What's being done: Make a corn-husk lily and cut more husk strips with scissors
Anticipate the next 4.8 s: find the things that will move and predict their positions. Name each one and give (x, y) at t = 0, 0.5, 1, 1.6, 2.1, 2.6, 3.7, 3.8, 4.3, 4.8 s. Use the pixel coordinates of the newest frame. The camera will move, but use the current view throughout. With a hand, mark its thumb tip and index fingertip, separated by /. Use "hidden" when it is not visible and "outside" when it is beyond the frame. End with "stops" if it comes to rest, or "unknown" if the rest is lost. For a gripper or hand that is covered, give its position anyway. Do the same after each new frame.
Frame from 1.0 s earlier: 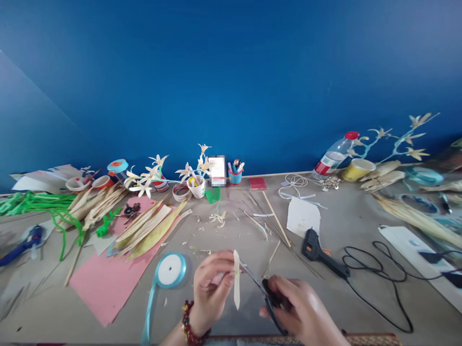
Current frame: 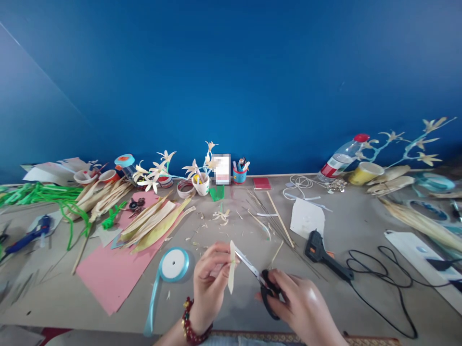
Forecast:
black-handled scissors: (260, 279) (260, 284) (261, 287) (261, 285) (263, 285) (268, 284) (267, 269) (267, 268) (265, 276) (265, 276)
partly made corn-husk lily: (232, 262) (232, 261) (234, 264) (235, 264) (236, 266) (241, 269) (236, 255) (236, 254) (241, 265) (244, 278)
left hand: (232, 263)/(236, 264) (232, 262)/(235, 267) (232, 264)/(236, 268) (233, 264)/(236, 270) (234, 266)/(239, 270) (234, 269)/(241, 272) (235, 260)/(238, 268) (235, 260)/(237, 268) (241, 271)/(242, 277) (244, 287)/(242, 286)
right hand: (262, 288)/(271, 291) (258, 296)/(275, 301) (260, 302)/(275, 303) (258, 299)/(277, 301) (261, 297)/(279, 301) (264, 296)/(286, 301) unknown

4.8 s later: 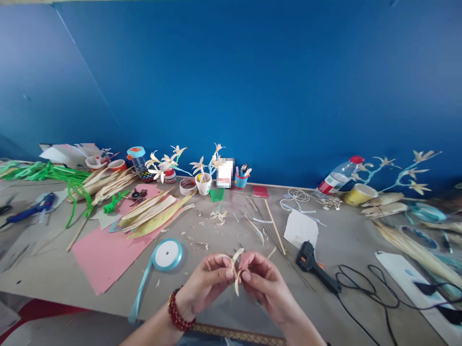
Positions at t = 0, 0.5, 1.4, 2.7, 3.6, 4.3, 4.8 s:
black hot glue gun: (314, 267) (314, 267) (317, 268) (257, 289) (254, 285) stops
partly made corn-husk lily: (235, 267) (238, 271) (224, 265) (222, 258) stops
curved corn-husk petal: hidden (249, 276) (236, 269) hidden hidden hidden hidden
left hand: (235, 274)/(233, 274) (239, 277)/(237, 283) (225, 271)/(222, 274) (221, 263)/(221, 268) stops
right hand: (242, 271)/(243, 273) (270, 276)/(266, 264) (321, 276)/(319, 269) (254, 291)/(254, 288) (251, 290)/(255, 291) (254, 290)/(256, 293) (255, 291)/(256, 294)

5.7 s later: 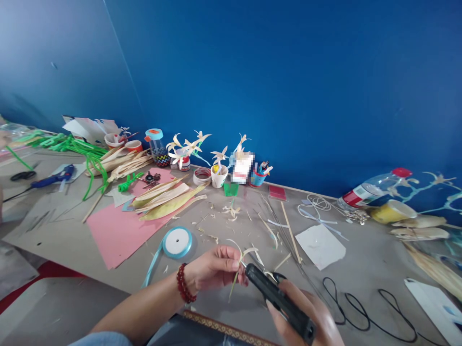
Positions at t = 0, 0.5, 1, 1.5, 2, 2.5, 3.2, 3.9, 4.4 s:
black hot glue gun: (278, 300) (280, 299) (298, 299) (334, 282) (333, 285) (329, 289) stops
partly made corn-husk lily: (240, 259) (240, 259) (240, 258) (240, 257) (210, 227) (232, 244) (235, 248) (237, 251) (239, 251)
curved corn-husk petal: hidden hidden (253, 272) (254, 270) (222, 221) (245, 253) (245, 239) (246, 244) (246, 244)
left hand: (239, 264)/(239, 269) (238, 264)/(238, 271) (239, 264)/(237, 269) (240, 262)/(238, 270) (213, 225)/(211, 231) (234, 249)/(230, 257) (236, 252)/(236, 260) (235, 253)/(236, 264) (237, 255)/(239, 266)
right hand: (277, 301)/(281, 311) (275, 298)/(279, 306) (280, 302)/(284, 294) (339, 295)/(338, 282) (337, 293)/(335, 282) (276, 268)/(273, 266) (252, 256)/(251, 261) (248, 251)/(246, 254) (247, 249)/(245, 254)

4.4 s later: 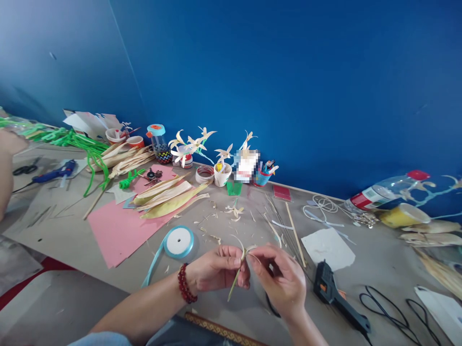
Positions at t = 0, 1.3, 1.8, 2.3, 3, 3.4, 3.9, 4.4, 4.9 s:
partly made corn-husk lily: (243, 256) (245, 258) (248, 266) (247, 261) (247, 259) stops
curved corn-husk petal: (251, 248) (253, 249) (260, 267) (257, 258) stops
left hand: (242, 259)/(243, 270) (242, 264)/(241, 266) (245, 267)/(249, 271) (243, 261)/(249, 264) stops
right hand: (253, 254)/(250, 259) (252, 266)/(250, 267) (253, 274)/(251, 274) (251, 267)/(249, 268) stops

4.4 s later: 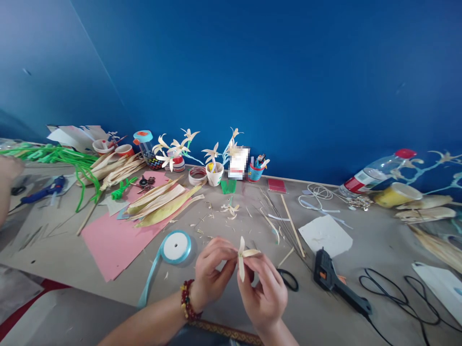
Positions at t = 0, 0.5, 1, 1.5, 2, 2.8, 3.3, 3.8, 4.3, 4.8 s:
partly made corn-husk lily: (240, 254) (242, 254) (238, 246) (238, 243) (236, 239) (233, 237) (231, 234) (232, 235) (230, 235) (229, 233)
curved corn-husk petal: (251, 253) (251, 252) (247, 241) (246, 237) (244, 233) (240, 230) (238, 229) (239, 229) (237, 230) (235, 228)
curved corn-husk petal: hidden hidden hidden hidden hidden hidden hidden hidden (236, 210) (254, 233)
left hand: (234, 258)/(241, 261) (234, 259)/(241, 263) (237, 252)/(237, 257) (240, 249)/(238, 252) (238, 245)/(236, 248) (235, 242)/(233, 246) (231, 240)/(231, 244) stops
right hand: (244, 262)/(239, 265) (244, 263)/(241, 267) (249, 259)/(247, 255) (256, 258)/(253, 262) (353, 268)/(355, 287) (263, 244)/(265, 254) (259, 246)/(253, 246) (261, 246)/(256, 248) (238, 203)/(238, 203) (256, 224)/(254, 227)

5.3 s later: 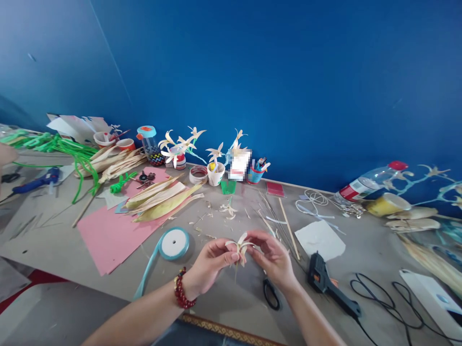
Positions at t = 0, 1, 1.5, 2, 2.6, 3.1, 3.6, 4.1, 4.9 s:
partly made corn-husk lily: (238, 246) (242, 251) (240, 248) (240, 247) (239, 248) (238, 242) (236, 245) (241, 258) (239, 250)
curved corn-husk petal: (243, 237) (245, 241) (243, 239) (240, 237) (237, 238) (233, 234) (228, 239) (232, 261) (230, 248)
curved corn-husk petal: (247, 245) (249, 250) (248, 247) (247, 242) (244, 240) (241, 234) (242, 242) (247, 246) (249, 249)
right hand: (250, 247)/(246, 238) (254, 250)/(255, 256) (250, 250)/(251, 255) (247, 252)/(248, 254) (240, 257)/(242, 257) (241, 257)/(238, 259) (241, 260)/(239, 264) (248, 255)/(245, 260) (251, 251)/(251, 258)

